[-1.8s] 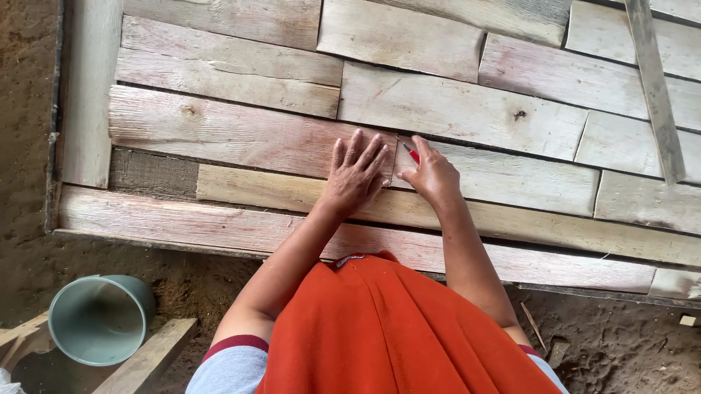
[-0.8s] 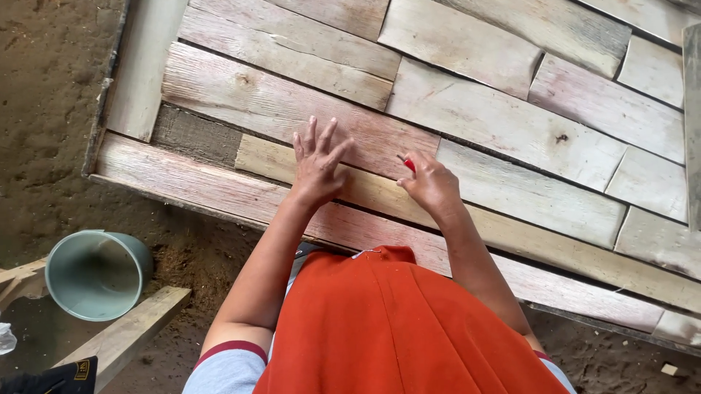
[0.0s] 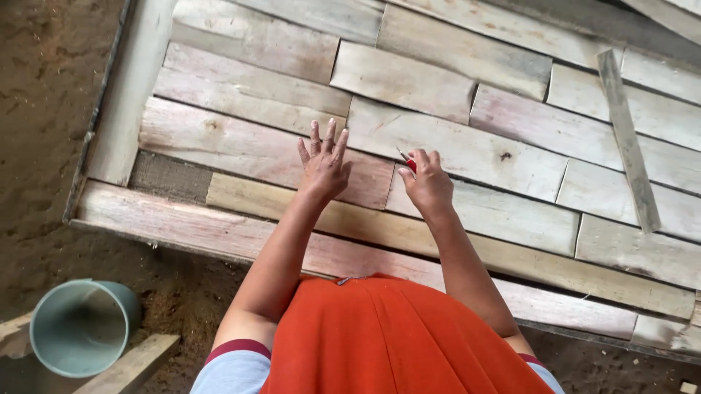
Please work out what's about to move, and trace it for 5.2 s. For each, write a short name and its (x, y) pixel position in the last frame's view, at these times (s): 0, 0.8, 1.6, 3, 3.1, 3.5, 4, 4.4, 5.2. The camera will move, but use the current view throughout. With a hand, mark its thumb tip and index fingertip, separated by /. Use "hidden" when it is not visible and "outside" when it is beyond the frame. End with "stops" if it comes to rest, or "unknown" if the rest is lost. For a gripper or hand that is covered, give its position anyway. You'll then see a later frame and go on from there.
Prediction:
red utility knife: (411, 165) (445, 127) (444, 130) (390, 149) (386, 147) (385, 145) (374, 158) (342, 190) (334, 172)
left hand: (350, 166)/(346, 133) (373, 138)/(366, 105) (373, 139)/(366, 107) (338, 116)/(333, 91) (338, 116)/(333, 88) (337, 116)/(333, 88) (327, 123)/(316, 94) (283, 173)/(265, 150) (281, 150)/(265, 129)
right hand: (402, 171)/(411, 157) (426, 142)/(446, 118) (423, 142)/(445, 118) (382, 154)/(386, 135) (378, 152)/(381, 133) (377, 152)/(381, 133) (367, 163)/(370, 143) (335, 200)/(335, 179) (324, 186)/(331, 158)

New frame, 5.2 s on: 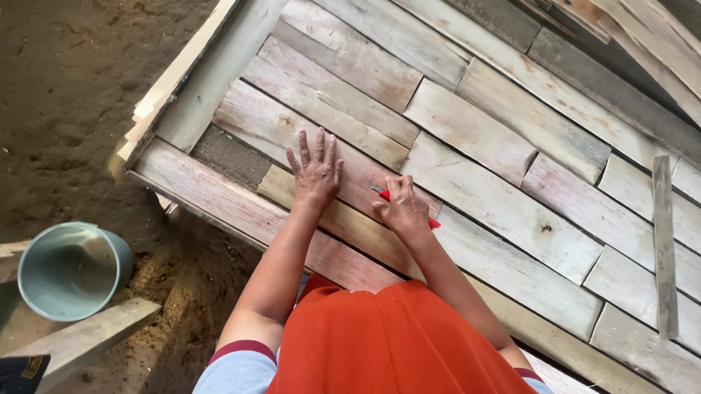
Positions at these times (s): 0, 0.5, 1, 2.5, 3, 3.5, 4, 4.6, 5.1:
red utility knife: (387, 196) (388, 195) (388, 196) (401, 142) (400, 144) (405, 144) (453, 121) (455, 123) (460, 138)
left hand: (343, 161)/(333, 139) (343, 156)/(335, 135) (342, 156)/(334, 135) (367, 112)/(358, 88) (366, 113)/(358, 88) (367, 113)/(358, 87) (411, 102)/(407, 77) (413, 99)/(411, 76) (399, 121)/(400, 88)
right hand: (373, 206)/(387, 183) (375, 207)/(389, 180) (373, 207)/(389, 180) (384, 155)/(404, 122) (384, 156)/(404, 123) (389, 151)/(408, 123) (439, 126)/(458, 103) (438, 128)/(457, 104) (449, 139)/(460, 121)

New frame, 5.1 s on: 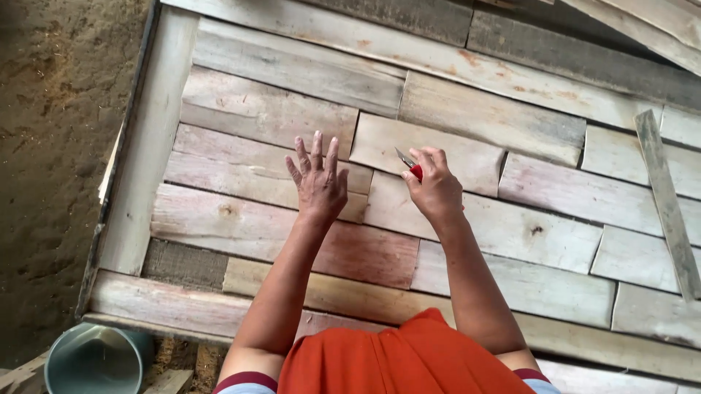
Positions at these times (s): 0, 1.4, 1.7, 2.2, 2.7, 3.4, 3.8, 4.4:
red utility knife: (416, 172) (420, 344) (450, 351) (500, 354) (500, 320) (575, 330) (570, 342) (533, 371)
left hand: (346, 174)/(335, 141) (386, 327)/(376, 298) (400, 329)/(390, 300) (457, 342)/(455, 311) (474, 322)/(477, 292) (544, 333)/(549, 326) (547, 356)/(540, 341) (491, 365)/(487, 350)
right hand: (405, 176)/(411, 153) (418, 361)/(419, 341) (447, 361)/(449, 350) (495, 362)/(496, 353) (496, 327)/(497, 320) (570, 335)/(570, 330) (567, 352)/(565, 339) (535, 388)/(532, 370)

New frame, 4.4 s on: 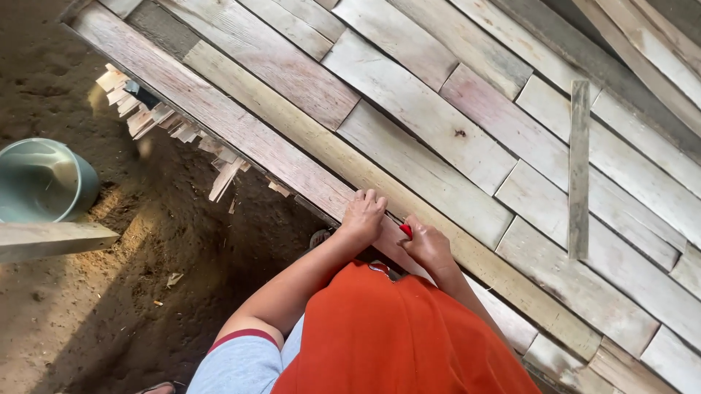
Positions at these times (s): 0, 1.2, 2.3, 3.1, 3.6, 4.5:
red utility knife: (406, 230) (510, 284) (551, 315) (587, 369) (593, 365) (583, 332)
left hand: (375, 224)/(377, 210) (461, 275)/(467, 267) (496, 281)/(504, 268) (558, 373)/(552, 373) (550, 370)/(543, 366) (576, 334)/(564, 337)
right hand: (402, 243)/(406, 232) (504, 295)/(512, 289) (543, 320)/(554, 309) (585, 378)/(578, 371) (591, 374)/(583, 367) (579, 334)/(581, 333)

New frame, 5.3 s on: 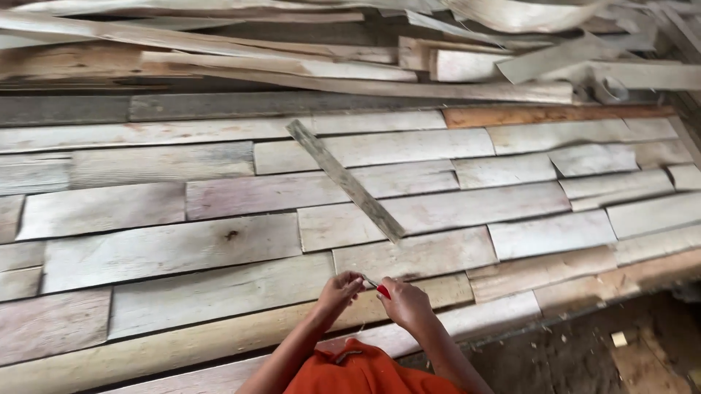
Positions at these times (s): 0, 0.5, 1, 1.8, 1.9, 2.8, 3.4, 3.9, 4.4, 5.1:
red utility knife: (382, 290) (484, 311) (577, 311) (564, 232) (568, 218) (557, 110) (550, 84) (560, 86) (605, 121) (559, 203)
wide beige wood veneer piece: (553, 58) (553, 58) (553, 58) (553, 58) (553, 58) (553, 58) (552, 58) (556, 61) (599, 21) (450, 160)
left hand: (362, 279)/(365, 282) (461, 293)/(463, 289) (575, 310)/(576, 312) (562, 235)/(564, 235) (571, 224)/(572, 223) (590, 112)/(572, 112) (517, 71)/(505, 73) (535, 77)/(527, 75) (605, 120)/(589, 100) (538, 219)/(528, 223)
right hand: (378, 297)/(386, 294) (481, 315)/(480, 312) (574, 315)/(576, 311) (567, 236)/(567, 234) (571, 223)/(569, 219) (560, 118)/(556, 109) (551, 74)/(549, 67) (555, 74)/(558, 72) (601, 120)/(598, 109) (552, 213)/(544, 200)

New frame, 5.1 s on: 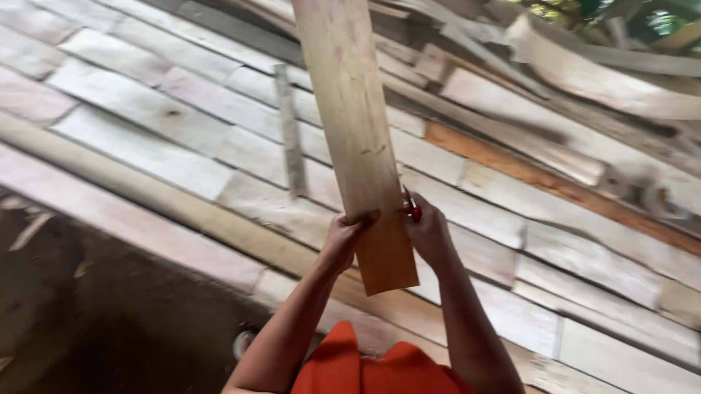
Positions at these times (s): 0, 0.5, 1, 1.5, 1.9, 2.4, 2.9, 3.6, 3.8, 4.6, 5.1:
red utility knife: (413, 210) (167, 189) (24, 150) outside outside outside outside outside outside outside outside
wide beige wood veneer piece: (355, 131) (141, 183) (39, 182) (16, 116) outside outside outside outside outside outside outside
left hand: (381, 214)/(376, 217) (124, 199)/(133, 205) outside outside outside outside outside outside outside outside outside
right hand: (396, 213)/(400, 199) (161, 195)/(163, 198) (9, 158)/(21, 159) outside outside outside outside outside outside outside outside

